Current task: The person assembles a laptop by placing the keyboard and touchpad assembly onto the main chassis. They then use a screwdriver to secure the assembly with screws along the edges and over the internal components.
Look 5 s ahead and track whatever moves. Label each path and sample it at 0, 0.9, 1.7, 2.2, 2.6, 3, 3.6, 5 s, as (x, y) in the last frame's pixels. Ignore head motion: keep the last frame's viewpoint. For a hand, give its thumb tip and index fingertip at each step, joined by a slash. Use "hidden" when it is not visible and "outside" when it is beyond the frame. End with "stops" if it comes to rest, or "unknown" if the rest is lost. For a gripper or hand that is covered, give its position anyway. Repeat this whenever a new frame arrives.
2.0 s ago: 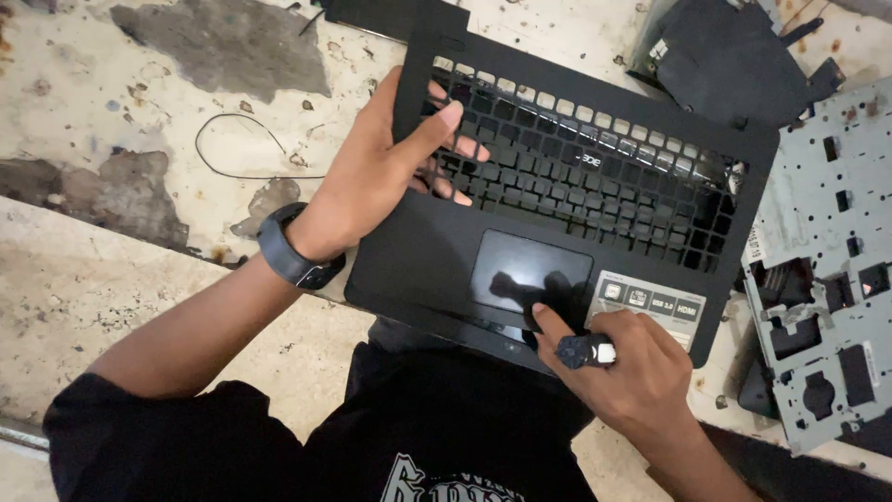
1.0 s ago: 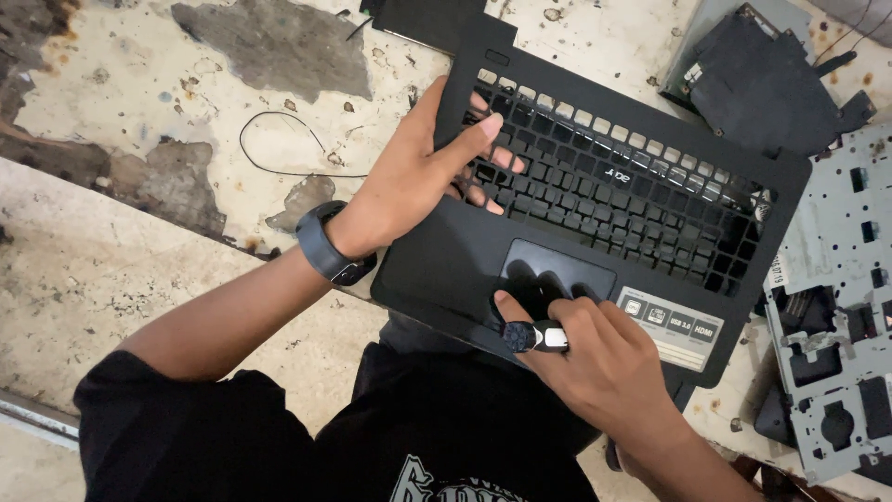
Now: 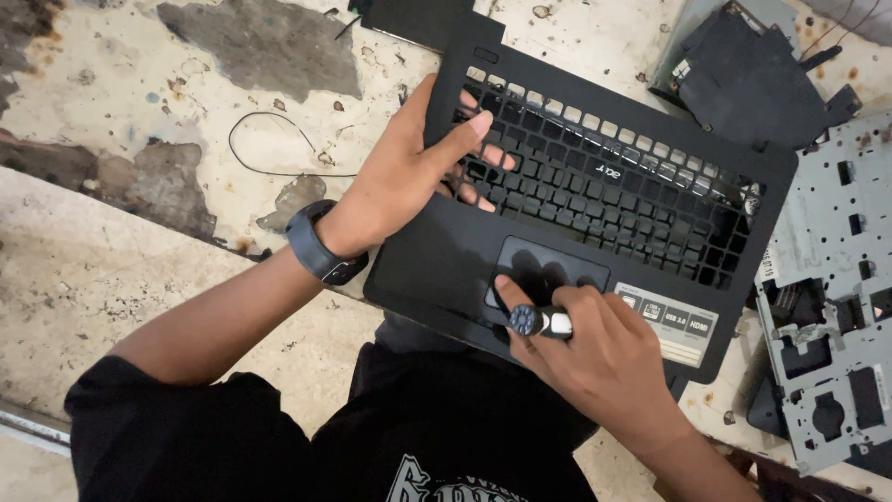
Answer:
black laptop palmrest keyboard frame: (580, 211) (578, 208) (584, 216) outside outside (722, 202) (540, 268) (586, 271)
black and white screwdriver: (541, 322) (586, 366) (615, 359) outside outside outside hidden outside
left hand: (483, 123)/(482, 113) (489, 122)/(480, 113) (497, 117)/(491, 100) (653, 193)/(641, 106) (738, 304)/(757, 219) (527, 232)/(543, 182) (391, 253)/(390, 229) (432, 298)/(448, 234)
right hand: (514, 319)/(500, 287) (529, 333)/(552, 319) (598, 324)/(604, 321) outside (881, 430)/(883, 409) outside (872, 448)/(855, 430) outside

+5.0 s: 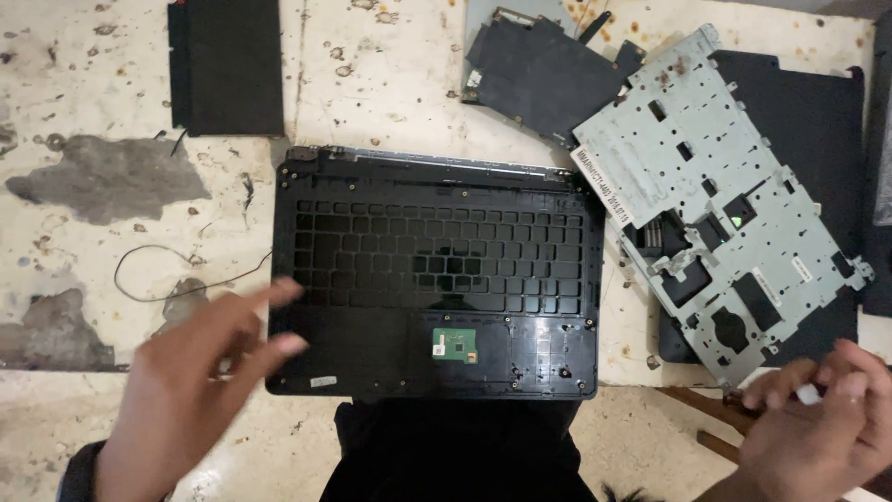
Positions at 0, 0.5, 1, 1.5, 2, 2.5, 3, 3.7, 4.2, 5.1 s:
black laptop palmrest keyboard frame: (432, 286) (432, 286) (432, 286) (432, 286) (432, 286) (420, 288) (415, 282) (434, 293) (428, 332) (432, 322)
black and white screwdriver: (813, 395) (800, 327) (751, 300) (870, 288) (570, 409) (486, 387) (513, 378) (679, 384) (654, 396) (639, 270)
perforated metal keyboard backplate: (718, 209) (718, 209) (707, 169) (749, 177) (535, 267) (458, 278) (455, 271) (432, 291) (420, 322) (422, 323)
left hand: (299, 357)/(293, 297) outside (397, 394)/(452, 365) (274, 309)/(274, 275) (202, 333)/(276, 297) (279, 335)/(258, 287) (280, 319)/(248, 283) (288, 342)/(254, 283) (294, 381)/(255, 335) (287, 364)/(258, 297)
right hand: (850, 374)/(836, 347) (715, 333)/(725, 304) (675, 328)/(692, 298) (792, 316)/(792, 293) (565, 414)/(589, 381) (475, 398)/(500, 394) (502, 397)/(506, 372) (594, 387)/(612, 379) (579, 405)/(600, 426) (572, 292)/(602, 239)

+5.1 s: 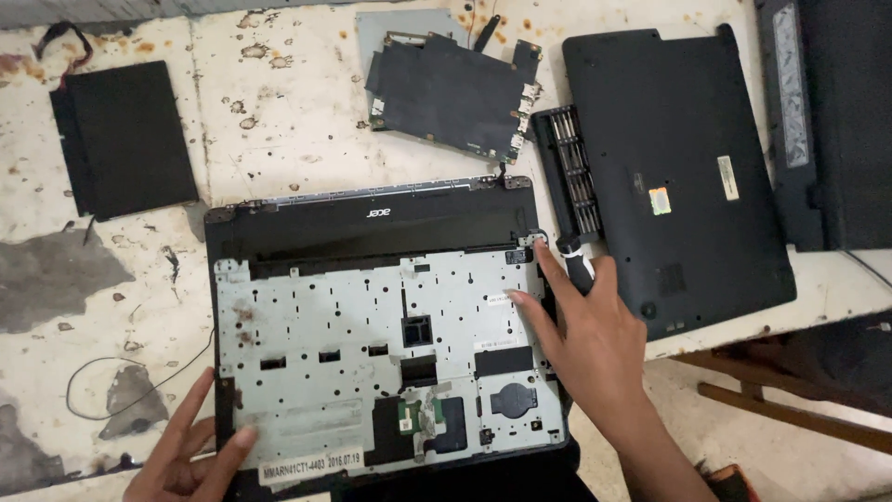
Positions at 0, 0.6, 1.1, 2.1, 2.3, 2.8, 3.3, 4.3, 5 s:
black laptop palmrest keyboard frame: (387, 360) (388, 335) (419, 320) (449, 292) (451, 290) (445, 291) (445, 284) (447, 293) (420, 306)
black and white screwdriver: (576, 265) (565, 228) (572, 227) (589, 230) (591, 229) (585, 232) (588, 230) (580, 232) (575, 224)
perforated metal keyboard backplate: (387, 357) (385, 332) (391, 325) (428, 298) (431, 298) (424, 297) (427, 294) (436, 307) (394, 316)
thin black antenna wire: (68, 397) (68, 397) (68, 397) (221, 360) (223, 367) (221, 350) (82, 416) (372, 295) (400, 266)
left hand: (251, 435)/(210, 372) (262, 408)/(209, 332) (249, 338)/(187, 261) (209, 383)/(197, 388) (209, 395)/(194, 394) (160, 393)/(179, 382) (200, 333)/(184, 328) (281, 398)/(308, 344) (248, 310)/(204, 252)
right hand: (518, 300)/(536, 242) (509, 260)/(523, 207) (510, 256)/(531, 206) (524, 254)/(551, 216) (526, 254)/(555, 212) (523, 260)/(544, 214) (524, 255)/(552, 212) (522, 263)/(540, 218) (517, 255)/(535, 206)

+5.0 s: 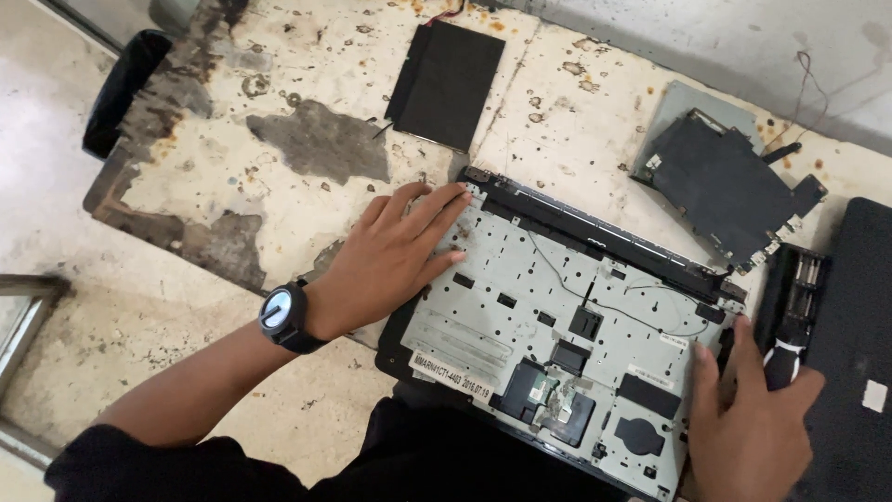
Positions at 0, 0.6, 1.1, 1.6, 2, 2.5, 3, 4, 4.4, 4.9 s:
black laptop palmrest keyboard frame: (560, 337) (554, 324) (558, 321) (560, 317) (562, 314) (562, 323) (566, 328) (549, 316) (562, 318) (553, 309)
black and white screwdriver: (782, 363) (774, 348) (771, 336) (763, 338) (824, 318) (822, 305) (830, 310) (809, 267) (804, 270) (763, 217)
perforated metal keyboard backplate: (564, 335) (558, 323) (560, 318) (563, 318) (566, 315) (565, 323) (570, 328) (549, 316) (562, 318) (557, 309)
left hand: (465, 256)/(468, 194) (465, 243)/(478, 184) (467, 237)/(477, 183) (469, 234)/(480, 180) (485, 206)/(496, 155) (478, 196)/(482, 168) (477, 194)/(477, 170) (444, 205)/(467, 163) (471, 201)/(486, 160) (470, 198)/(474, 168)
right hand: (699, 353)/(741, 322) (706, 342)/(741, 305) (714, 335)/(739, 309) (715, 337)/(737, 302) (733, 335)/(754, 292) (735, 329)/(745, 302) (748, 333)/(762, 307) (736, 309)/(741, 283) (734, 325)/(749, 293) (806, 316)/(815, 273)

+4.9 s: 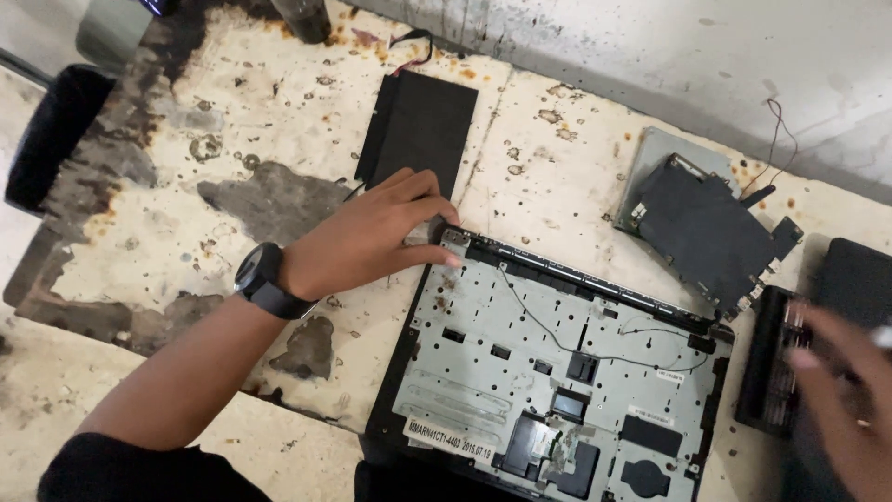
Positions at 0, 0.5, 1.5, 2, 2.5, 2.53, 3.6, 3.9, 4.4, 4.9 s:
black laptop palmrest keyboard frame: (551, 379) (532, 381) (527, 371) (527, 372) (536, 384) stops
black and white screwdriver: (753, 274) (697, 214) (550, 186) (613, 189) outside (886, 354) (845, 329) (853, 330) (855, 357) (841, 360)
perforated metal keyboard backplate: (555, 379) (536, 381) (529, 371) (529, 372) (536, 384) stops
left hand: (453, 263)/(455, 228) (451, 260)/(458, 226) (453, 260)/(450, 229) (449, 258)/(456, 230) (446, 271)/(458, 217) (444, 271)/(456, 218) stops
right hand: (793, 357)/(797, 311) (654, 233)/(750, 182) (526, 204)/(590, 160) (582, 203)/(664, 168) (873, 344)/outside (861, 343)/outside (821, 325)/outside (823, 325)/outside (807, 342)/outside (793, 343)/outside

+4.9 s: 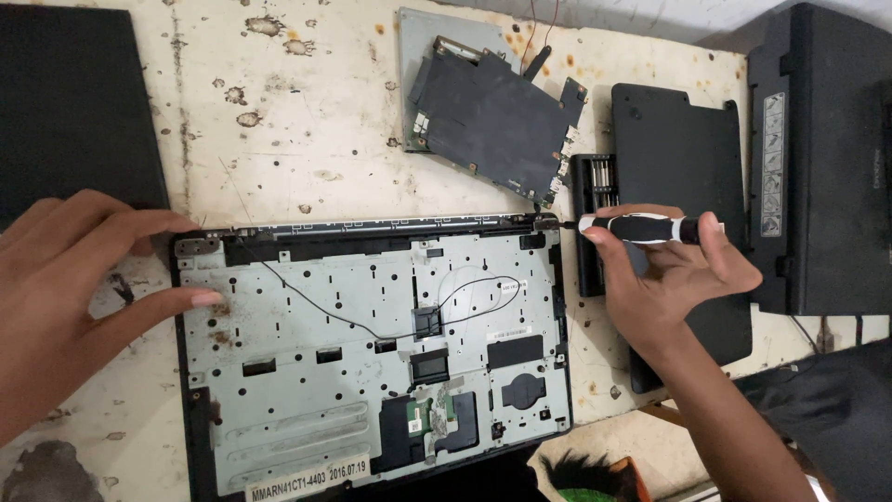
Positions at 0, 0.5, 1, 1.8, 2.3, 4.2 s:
black laptop palmrest keyboard frame: (382, 367) (380, 369) (382, 368) (382, 367) (381, 368) (408, 369)
black and white screwdriver: (638, 227) (648, 225) (646, 220) (638, 213) (647, 217) (694, 413)
perforated metal keyboard backplate: (382, 367) (380, 369) (382, 368) (382, 367) (381, 368) (408, 369)
left hand: (204, 298)/(190, 217) (207, 295)/(191, 221) (206, 296)/(189, 220) (205, 297)/(189, 219) (206, 298)/(189, 219) (637, 455)/(648, 443)
right hand: (600, 220)/(702, 235) (606, 221)/(719, 229) (604, 218)/(711, 220) (602, 211)/(699, 207) (610, 213)/(711, 216) (745, 345)/(648, 438)

